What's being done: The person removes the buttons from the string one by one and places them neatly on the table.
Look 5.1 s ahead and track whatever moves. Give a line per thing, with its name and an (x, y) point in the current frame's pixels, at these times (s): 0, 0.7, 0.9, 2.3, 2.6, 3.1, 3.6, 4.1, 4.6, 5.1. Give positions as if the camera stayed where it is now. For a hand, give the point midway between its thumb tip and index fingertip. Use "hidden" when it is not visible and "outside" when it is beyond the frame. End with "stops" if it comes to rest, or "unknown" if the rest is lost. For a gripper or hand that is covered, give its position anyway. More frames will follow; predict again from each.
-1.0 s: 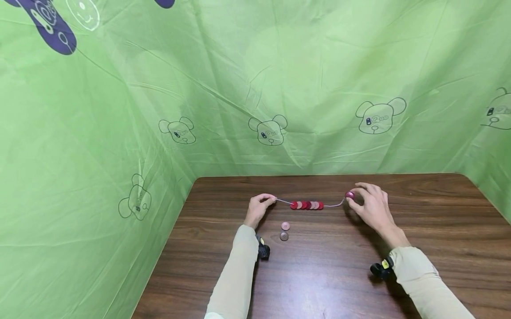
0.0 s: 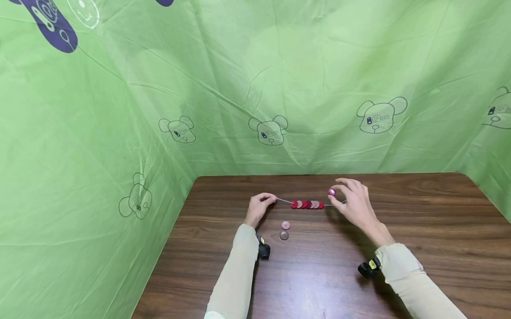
dark magenta button: (331, 192) (307, 208) (304, 211) (295, 224) stops
right hand: (331, 195) (307, 211) (304, 213) (295, 226) (295, 224) (308, 211) (317, 207) (319, 205) stops

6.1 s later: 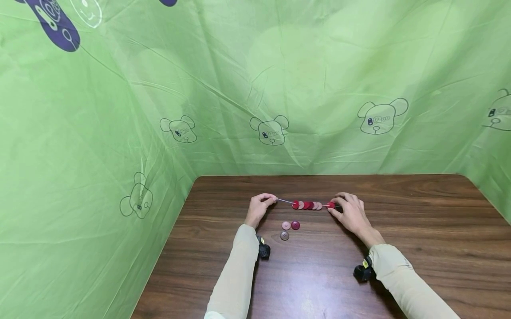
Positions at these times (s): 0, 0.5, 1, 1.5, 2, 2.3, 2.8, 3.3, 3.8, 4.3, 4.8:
red button: (331, 206) (334, 205) (338, 205) (340, 204) (344, 204) (346, 203) (351, 203) (355, 203) (358, 203) (362, 201) (366, 202)
right hand: (330, 207) (334, 206) (337, 206) (340, 206) (344, 205) (346, 205) (351, 205) (355, 205) (358, 204) (362, 203) (366, 203)

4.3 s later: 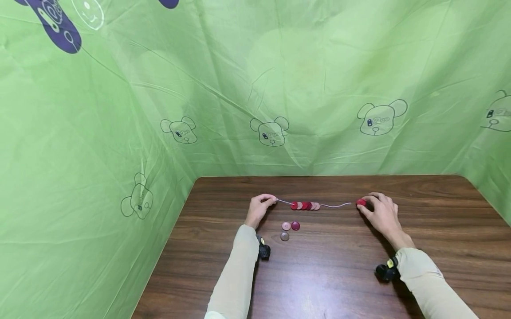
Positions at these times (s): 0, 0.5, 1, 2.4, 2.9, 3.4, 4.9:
red button: (362, 202) (366, 203) (355, 202) (316, 215) (308, 220) (303, 225) (294, 233)
right hand: (362, 204) (366, 204) (355, 204) (316, 218) (307, 223) (302, 228) (293, 235)

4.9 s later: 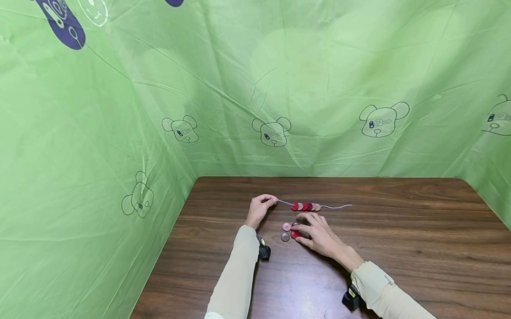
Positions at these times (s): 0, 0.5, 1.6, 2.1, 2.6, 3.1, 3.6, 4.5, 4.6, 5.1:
light pink button: (318, 207) (318, 207) hidden (318, 207) (317, 207) (320, 208) (323, 207) (331, 208) (332, 208) (337, 207)
right hand: (294, 236) (294, 236) (314, 212) (317, 209) (317, 209) (320, 210) (324, 209) (332, 208) (333, 208) (338, 208)

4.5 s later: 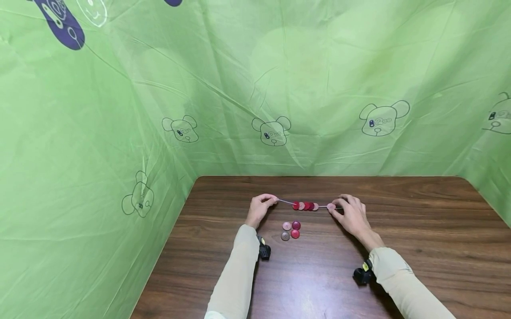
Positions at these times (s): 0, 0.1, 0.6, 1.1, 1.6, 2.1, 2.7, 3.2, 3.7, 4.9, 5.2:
light pink button: (331, 207) (332, 207) (337, 206) (342, 206) (345, 206) (349, 205) (355, 205) (358, 204) (361, 204) (355, 194) (344, 195)
right hand: (332, 207) (333, 207) (338, 207) (343, 207) (346, 206) (351, 206) (356, 205) (360, 205) (363, 204) (356, 195) (345, 196)

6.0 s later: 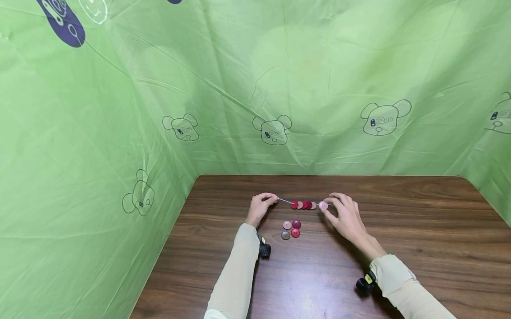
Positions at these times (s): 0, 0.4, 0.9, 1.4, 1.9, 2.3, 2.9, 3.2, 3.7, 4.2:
light pink button: (323, 206) (316, 211) (310, 218) (308, 221) stops
right hand: (324, 207) (317, 212) (310, 220) (308, 224) (305, 226) (305, 225) (308, 220) (312, 212) (313, 206) (313, 207)

